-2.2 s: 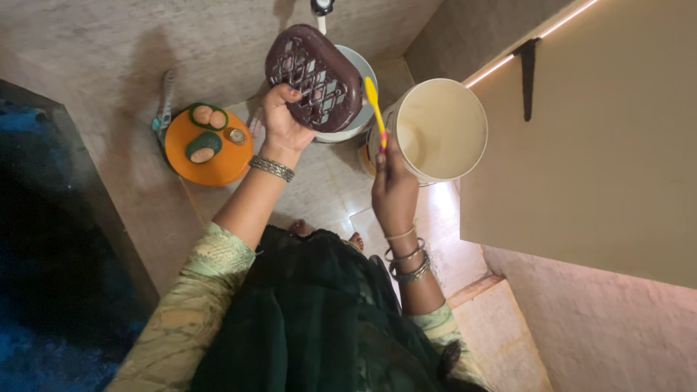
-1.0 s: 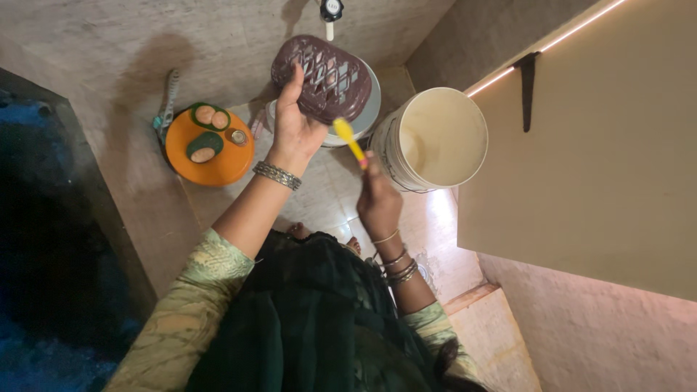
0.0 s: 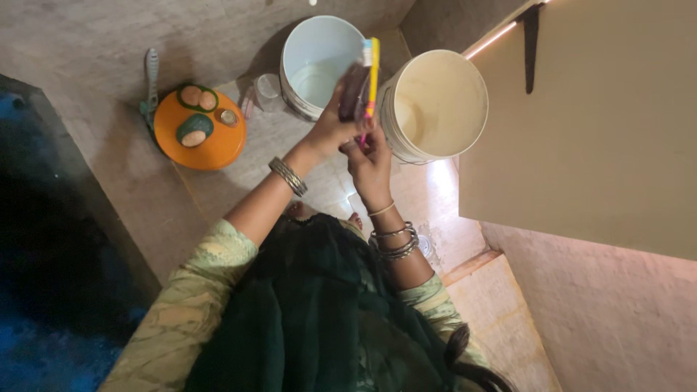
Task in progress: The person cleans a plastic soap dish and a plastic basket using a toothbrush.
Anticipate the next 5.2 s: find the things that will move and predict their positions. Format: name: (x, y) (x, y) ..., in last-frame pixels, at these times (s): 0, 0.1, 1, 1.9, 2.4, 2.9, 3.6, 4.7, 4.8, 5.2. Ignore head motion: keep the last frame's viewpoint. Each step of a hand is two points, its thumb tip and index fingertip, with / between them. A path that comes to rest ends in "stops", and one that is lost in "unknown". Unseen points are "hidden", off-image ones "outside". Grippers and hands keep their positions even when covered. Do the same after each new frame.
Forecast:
yellow and pink toothbrush: (371, 96) (347, 101) (340, 109) (372, 134) (327, 127) (287, 38) (17, 269) outside outside outside
maroon lattice soap dish: (354, 93) (365, 112) (337, 109) (316, 121) (292, 120) (258, 107) outside outside stops
left hand: (364, 123)/(348, 72) (337, 104)/(353, 103) (306, 97)/(342, 93) (295, 104)/(333, 101) (273, 94)/(304, 94) (238, 77)/(269, 77) outside outside outside outside
right hand: (351, 140)/(367, 110) (344, 143)/(344, 124) (367, 162)/(355, 116) (395, 161)/(373, 146) (355, 125)/(326, 118) (316, 39)/(282, 58) (61, 235)/(14, 254) outside outside outside

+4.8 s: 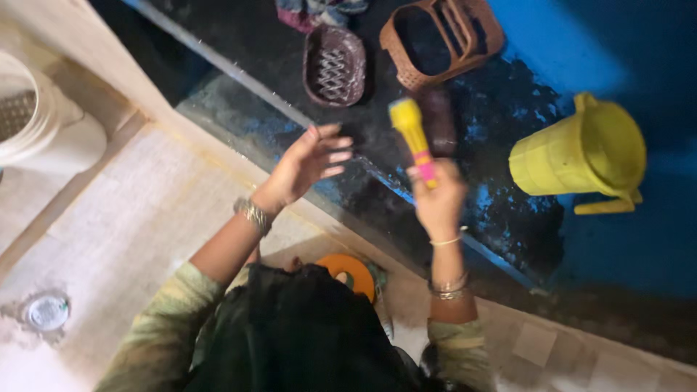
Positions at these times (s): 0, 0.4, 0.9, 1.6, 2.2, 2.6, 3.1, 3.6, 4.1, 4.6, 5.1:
yellow and pink toothbrush: (418, 147) (333, 163) (273, 122) (213, 127) (209, 135) (238, 105) (233, 125) (213, 135) (235, 113) (206, 93) (214, 102)
maroon lattice soap dish: (438, 120) (313, 116) (211, 113) (147, 77) (165, 66) (164, 72) (162, 89) (187, 105) (184, 121) (170, 110) (165, 108)
left hand: (313, 132)/(335, 129) (280, 116)/(293, 101) (170, 120)/(178, 84) (106, 91)/(109, 62) (126, 81)/(128, 52) (125, 79)/(132, 54) (117, 81)/(125, 59) (155, 83)/(164, 71) (173, 88)/(186, 83) (145, 76)/(158, 65) (116, 101)/(126, 74)
right hand: (413, 170)/(421, 167) (355, 152)/(345, 135) (300, 127)/(295, 117) (236, 152)/(219, 130) (236, 156)/(223, 130) (255, 139)/(248, 117) (257, 140)/(244, 125) (240, 143)/(227, 132) (257, 113)/(246, 108) (238, 103)/(232, 93) (231, 116)/(241, 116)

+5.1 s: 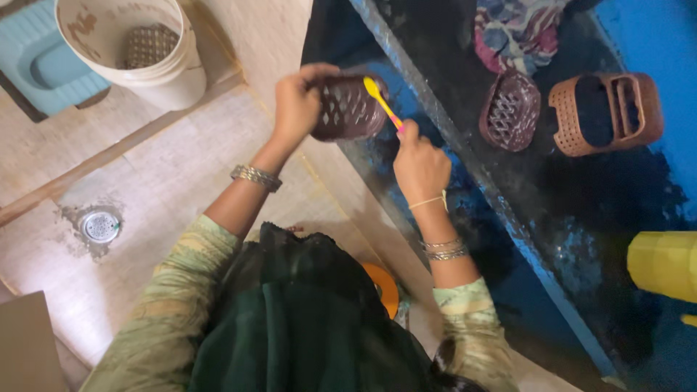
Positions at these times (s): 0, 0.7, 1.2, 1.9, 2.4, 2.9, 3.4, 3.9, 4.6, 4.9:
yellow and pink toothbrush: (391, 114) (388, 111) (356, 118) (367, 115) (366, 117) (376, 119) (360, 160) (362, 142) (380, 178) (395, 206)
maroon lattice soap dish: (347, 107) (349, 118) (330, 123) (332, 120) (342, 124) (345, 123) (335, 100) (340, 95) (374, 132) (390, 156)
left hand: (310, 88)/(331, 68) (323, 119)/(332, 112) (300, 98)/(349, 103) (304, 99)/(352, 94) (317, 103)/(365, 102) (326, 107)/(363, 110) (305, 96)/(339, 74) (313, 105)/(346, 79) (349, 142)/(388, 105) (366, 166)/(405, 136)
right hand: (401, 132)/(408, 134) (392, 132)/(382, 127) (381, 138)/(364, 115) (387, 134)/(378, 114) (383, 141)/(376, 118) (386, 144)/(385, 133) (373, 182)/(373, 176) (376, 183)/(374, 149) (389, 220)/(389, 187) (399, 247)/(404, 214)

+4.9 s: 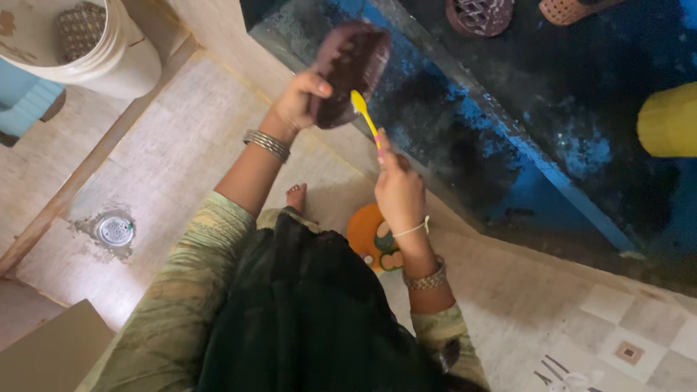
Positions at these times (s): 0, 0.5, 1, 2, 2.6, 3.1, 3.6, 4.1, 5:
yellow and pink toothbrush: (372, 128) (443, 213) (376, 278) (191, 290) (134, 284) (106, 298) (108, 319) (125, 337) (159, 308)
maroon lattice soap dish: (350, 74) (472, 161) (432, 269) (213, 357) (146, 351) (134, 341) (142, 342) (143, 345) (189, 326)
left hand: (325, 92)/(361, 45) (448, 151)/(476, 160) (420, 250)/(428, 275) (227, 349)/(204, 364) (156, 347)/(147, 362) (140, 347)/(126, 341) (151, 346)/(134, 342) (166, 355)/(137, 355) (227, 328)/(188, 337)
right hand: (388, 171)/(384, 135) (432, 250)/(438, 235) (349, 304)/(374, 290) (159, 269)/(175, 290) (95, 261)/(120, 287) (69, 276)/(95, 299) (84, 293)/(99, 322) (98, 306)/(111, 338) (126, 286)/(148, 316)

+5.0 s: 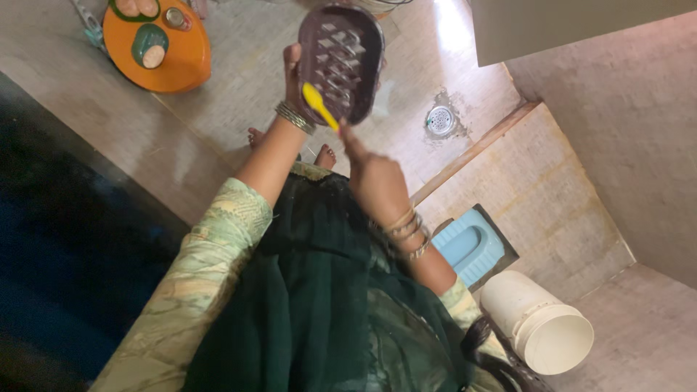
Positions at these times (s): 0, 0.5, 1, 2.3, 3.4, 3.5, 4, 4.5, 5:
yellow and pink toothbrush: (332, 122) (319, 141) (321, 123) (383, 91) (423, 54) (422, 56) (365, 100) (375, 98) (378, 89)
maroon lattice soap dish: (340, 64) (323, 69) (332, 68) (347, 101) (358, 86) (349, 69) (343, 63) (336, 61) (342, 60)
left hand: (297, 47)/(348, 48) (274, 49)/(351, 39) (277, 48)/(332, 37) (327, 52)/(372, 77) (316, 55)/(322, 68) (309, 51)/(316, 64) (295, 36)/(309, 42) (284, 37)/(301, 39) (289, 38)/(308, 41)
right hand: (353, 156)/(343, 119) (331, 168)/(324, 143) (339, 158)/(335, 127) (398, 119)/(394, 88) (403, 93)/(416, 61) (412, 91)/(426, 69) (372, 128)/(376, 100) (380, 117)/(387, 124) (380, 113)/(389, 121)

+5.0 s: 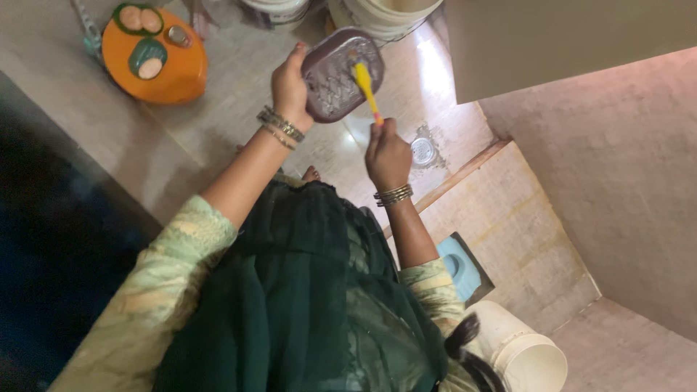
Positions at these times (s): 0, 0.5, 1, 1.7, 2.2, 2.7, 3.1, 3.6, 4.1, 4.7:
yellow and pink toothbrush: (372, 102) (389, 99) (353, 113) (370, 102) (337, 119) (359, 107) (339, 119) (387, 112) (375, 119) (356, 94)
maroon lattice soap dish: (341, 75) (344, 84) (343, 75) (341, 74) (340, 65) (336, 71) (338, 71) (310, 90) (312, 106) (300, 79)
left hand: (294, 51)/(311, 56) (298, 50)/(310, 80) (308, 56)/(310, 84) (308, 72)/(309, 90) (303, 70)/(307, 83) (312, 73)/(311, 87) (300, 67)/(303, 86) (245, 47)/(271, 84) (241, 44)/(267, 92) (256, 64)/(285, 57)
right hand: (373, 124)/(380, 132) (385, 119)/(388, 128) (358, 134)/(367, 141) (368, 120)/(373, 129) (344, 139)/(355, 143) (360, 127)/(367, 134) (344, 140)/(355, 139) (389, 126)/(392, 131) (374, 129)/(378, 137) (354, 117)/(355, 125)

